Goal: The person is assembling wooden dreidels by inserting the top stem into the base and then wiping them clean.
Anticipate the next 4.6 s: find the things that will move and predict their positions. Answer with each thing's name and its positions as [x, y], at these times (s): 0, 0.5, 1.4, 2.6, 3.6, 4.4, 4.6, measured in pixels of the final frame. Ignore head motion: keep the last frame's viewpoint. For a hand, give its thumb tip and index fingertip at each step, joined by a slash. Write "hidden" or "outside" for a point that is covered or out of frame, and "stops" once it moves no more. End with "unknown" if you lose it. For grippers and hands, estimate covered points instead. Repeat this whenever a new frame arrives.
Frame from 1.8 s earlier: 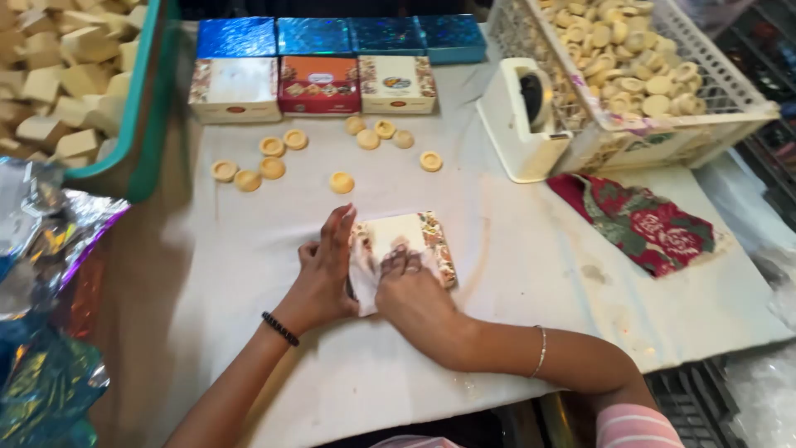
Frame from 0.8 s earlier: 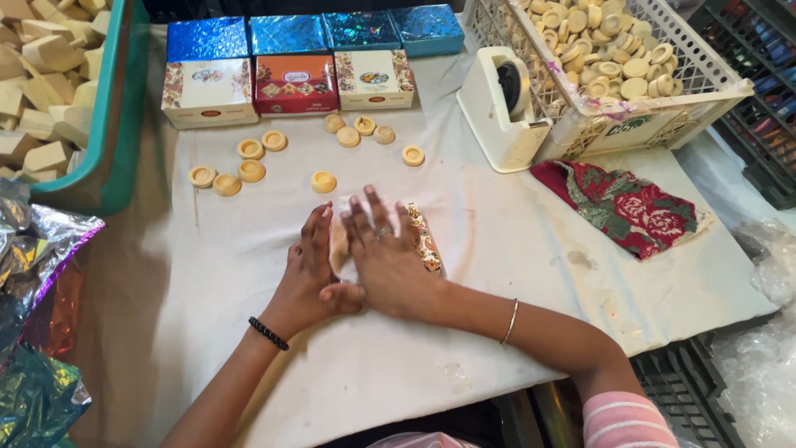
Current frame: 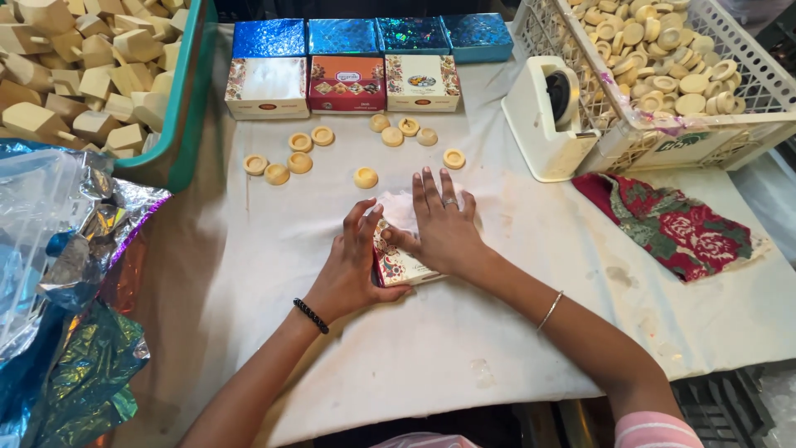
pale pink wiping cloth: [417, 214] [415, 224] [417, 235] [403, 265] [439, 247] [429, 203] [428, 204]
left hand: [406, 294]/[379, 205] [407, 298]/[385, 206] [397, 287]/[380, 210] [376, 263]/[381, 206] [394, 285]/[383, 207] stops
right hand: [389, 237]/[420, 177] [409, 267]/[413, 198] [424, 280]/[409, 218] [402, 340]/[378, 265] [445, 273]/[421, 242] [439, 224]/[442, 193] [440, 225]/[441, 193]

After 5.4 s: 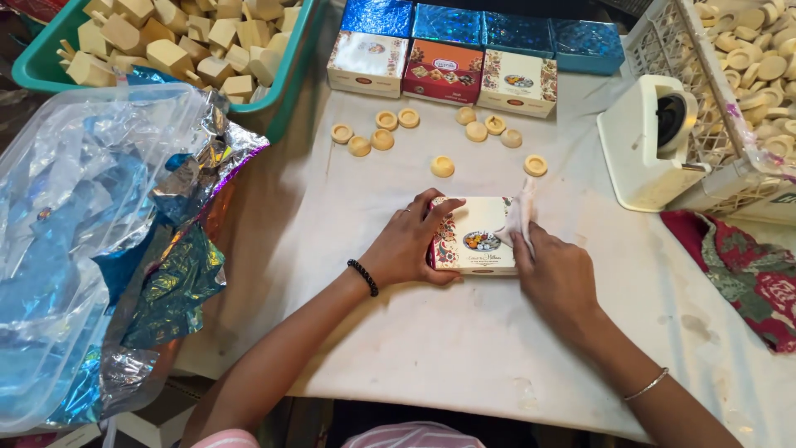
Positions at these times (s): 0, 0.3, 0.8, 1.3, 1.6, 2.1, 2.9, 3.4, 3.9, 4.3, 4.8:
cream floral-patterned cardboard box: [475, 234] [477, 234] [481, 235] [486, 240] [483, 241] [487, 255] [499, 275] [484, 250] [482, 260] [494, 284] [496, 284]
pale pink wiping cloth: [521, 214] [526, 219] [546, 188] [505, 212] [512, 220] [500, 226] [492, 223] [519, 214] [513, 223] stops
left hand: [456, 281]/[459, 201] [455, 282]/[459, 202] [455, 284]/[461, 202] [449, 285]/[455, 187] [439, 262]/[445, 187] [436, 251]/[462, 209] [495, 368]/[521, 281] [442, 300]/[478, 226] [430, 270]/[485, 235] [443, 278]/[493, 250] [467, 283]/[489, 241]
right hand: [515, 236]/[528, 240] [516, 238]/[535, 252] [552, 208]/[556, 196] [521, 223]/[517, 208] [533, 218]/[526, 213] [516, 232]/[499, 214] [506, 246]/[495, 205] [524, 229]/[516, 203] [521, 244]/[501, 210] [515, 253]/[498, 217] [512, 246]/[499, 208]

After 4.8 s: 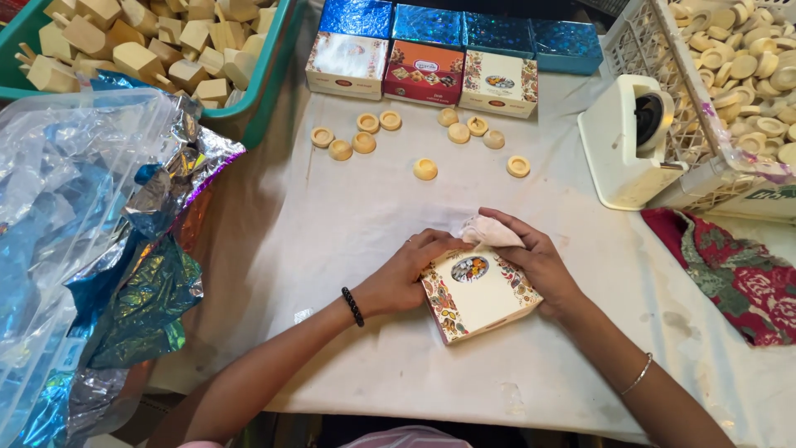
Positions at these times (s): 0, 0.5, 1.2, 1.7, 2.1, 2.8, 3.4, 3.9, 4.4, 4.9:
cream floral-patterned cardboard box: [479, 290] [478, 259] [480, 246] [475, 253] [473, 257] [476, 257] [489, 268] stops
pale pink wiping cloth: [491, 231] [515, 214] [510, 216] [503, 221] [445, 207] [419, 179] [430, 206] [436, 259] [429, 300] [447, 321]
left hand: [450, 290]/[471, 247] [414, 242]/[416, 222] [455, 303]/[448, 223] [453, 292]/[443, 215] [454, 295]/[411, 195] [455, 293]/[414, 193] [456, 293]/[427, 212] [452, 312]/[453, 227] [433, 315]/[463, 239] [433, 305]/[465, 243]
right hand: [493, 251]/[480, 212] [507, 232]/[514, 190] [513, 230]/[506, 211] [514, 240]/[503, 215] [463, 223]/[452, 202] [437, 193]/[432, 187] [438, 242]/[433, 230] [439, 283]/[453, 280] [458, 306]/[470, 299] [477, 327]/[491, 310]

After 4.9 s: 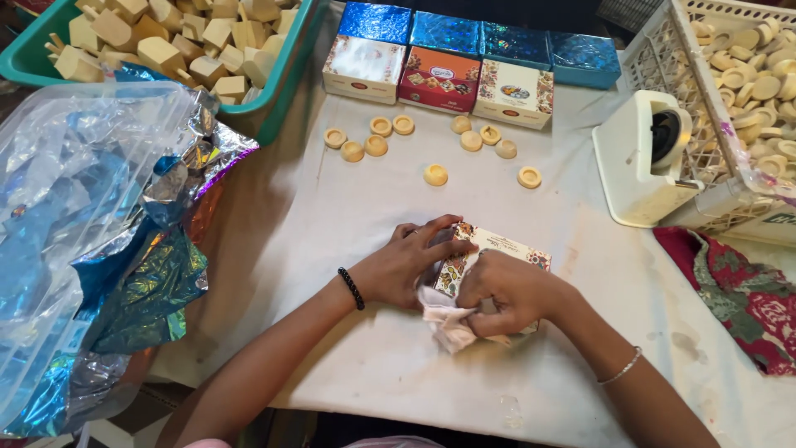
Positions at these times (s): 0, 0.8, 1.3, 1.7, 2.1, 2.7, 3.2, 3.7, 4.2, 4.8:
cream floral-patterned cardboard box: [491, 275] [486, 271] [478, 254] stops
pale pink wiping cloth: [450, 320] [539, 285] [522, 206] [516, 230] [499, 295] [475, 216] [445, 217] [439, 204] [456, 201] [515, 207]
left hand: [437, 305]/[472, 245] [448, 310]/[472, 245] [441, 298]/[452, 232] [442, 296]/[452, 231] [442, 297]/[451, 228] [430, 302]/[449, 211] [435, 301]/[433, 188] [439, 299]/[430, 192] [438, 297]/[435, 193] [439, 299]/[450, 217]
right hand: [480, 327]/[495, 312] [537, 260]/[562, 271] [523, 212]/[533, 241] [521, 246]/[533, 258] [497, 279]/[502, 301] [478, 250]/[488, 232] [457, 238]/[450, 211] [449, 219]/[452, 211] [460, 206]/[466, 211] [515, 216]/[539, 242]

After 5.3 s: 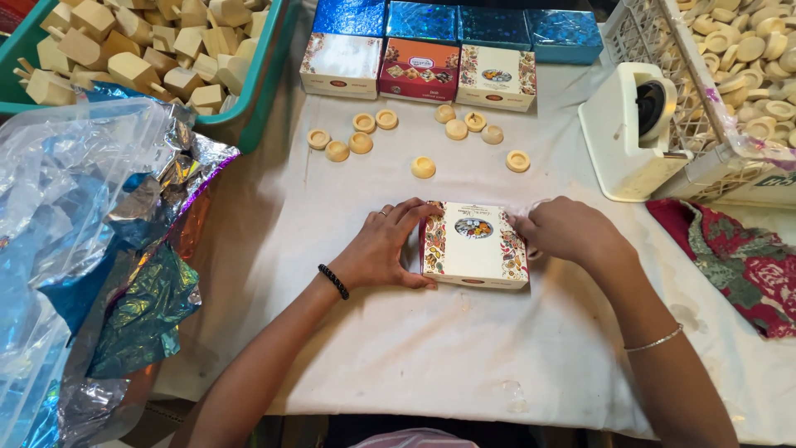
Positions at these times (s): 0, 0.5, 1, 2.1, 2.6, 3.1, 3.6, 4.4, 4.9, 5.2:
pale pink wiping cloth: [531, 217] [530, 269] [469, 268] [535, 251] [537, 239] [528, 211] [519, 187] [475, 195] [434, 201] [424, 220]
left hand: [433, 291]/[437, 208] [433, 284]/[435, 207] [440, 286]/[435, 204] [441, 275]/[434, 200] [442, 274]/[433, 199] [441, 282]/[434, 202] [439, 286]/[437, 205] [437, 289]/[446, 211] [438, 289]/[431, 196] [436, 287]/[419, 182]
right hand: [514, 220]/[537, 242] [530, 278]/[559, 280] [475, 282]/[503, 295] [554, 266]/[576, 265] [535, 258]/[554, 264] [542, 230]/[540, 230] [527, 204]/[535, 199] [483, 210]/[476, 205] [443, 223]/[436, 207] [424, 236]/[421, 211]

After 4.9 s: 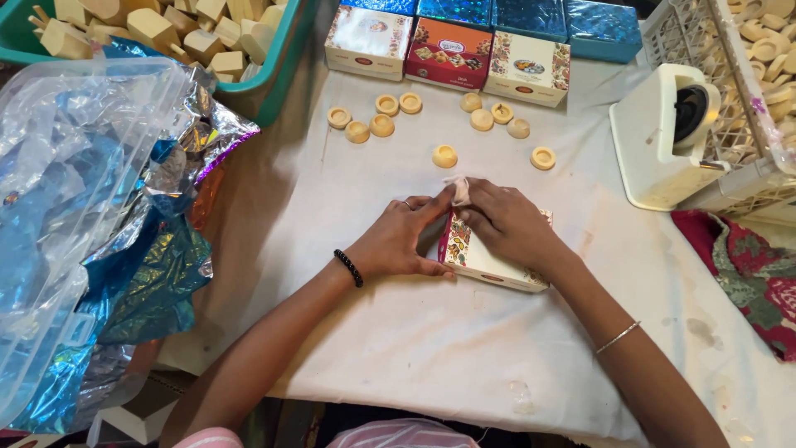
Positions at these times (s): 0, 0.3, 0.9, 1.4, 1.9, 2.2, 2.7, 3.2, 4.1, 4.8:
cream floral-patterned cardboard box: [496, 244] [496, 242] [501, 243] [506, 246] [514, 252] [514, 247] [512, 240] [507, 233] [500, 233] [507, 233]
pale pink wiping cloth: [458, 190] [445, 209] [449, 202] hidden hidden hidden [459, 269] [467, 240] [497, 209] [520, 190]
left hand: [452, 280]/[455, 185] [451, 278]/[444, 170] [455, 282]/[450, 190] [457, 287]/[465, 198] [460, 292]/[472, 201] [451, 284]/[485, 225] [450, 290]/[476, 226] [466, 286]/[460, 213] [467, 288]/[476, 213] [469, 290]/[467, 197]
right hand: [465, 214]/[459, 197] [444, 225]/[443, 200] [445, 233]/[445, 223] [452, 248]/[445, 237] [456, 258]/[448, 252] [454, 288]/[448, 283] [491, 301]/[472, 294] [475, 277]/[472, 238] [485, 269]/[497, 213] [499, 246]/[521, 194]

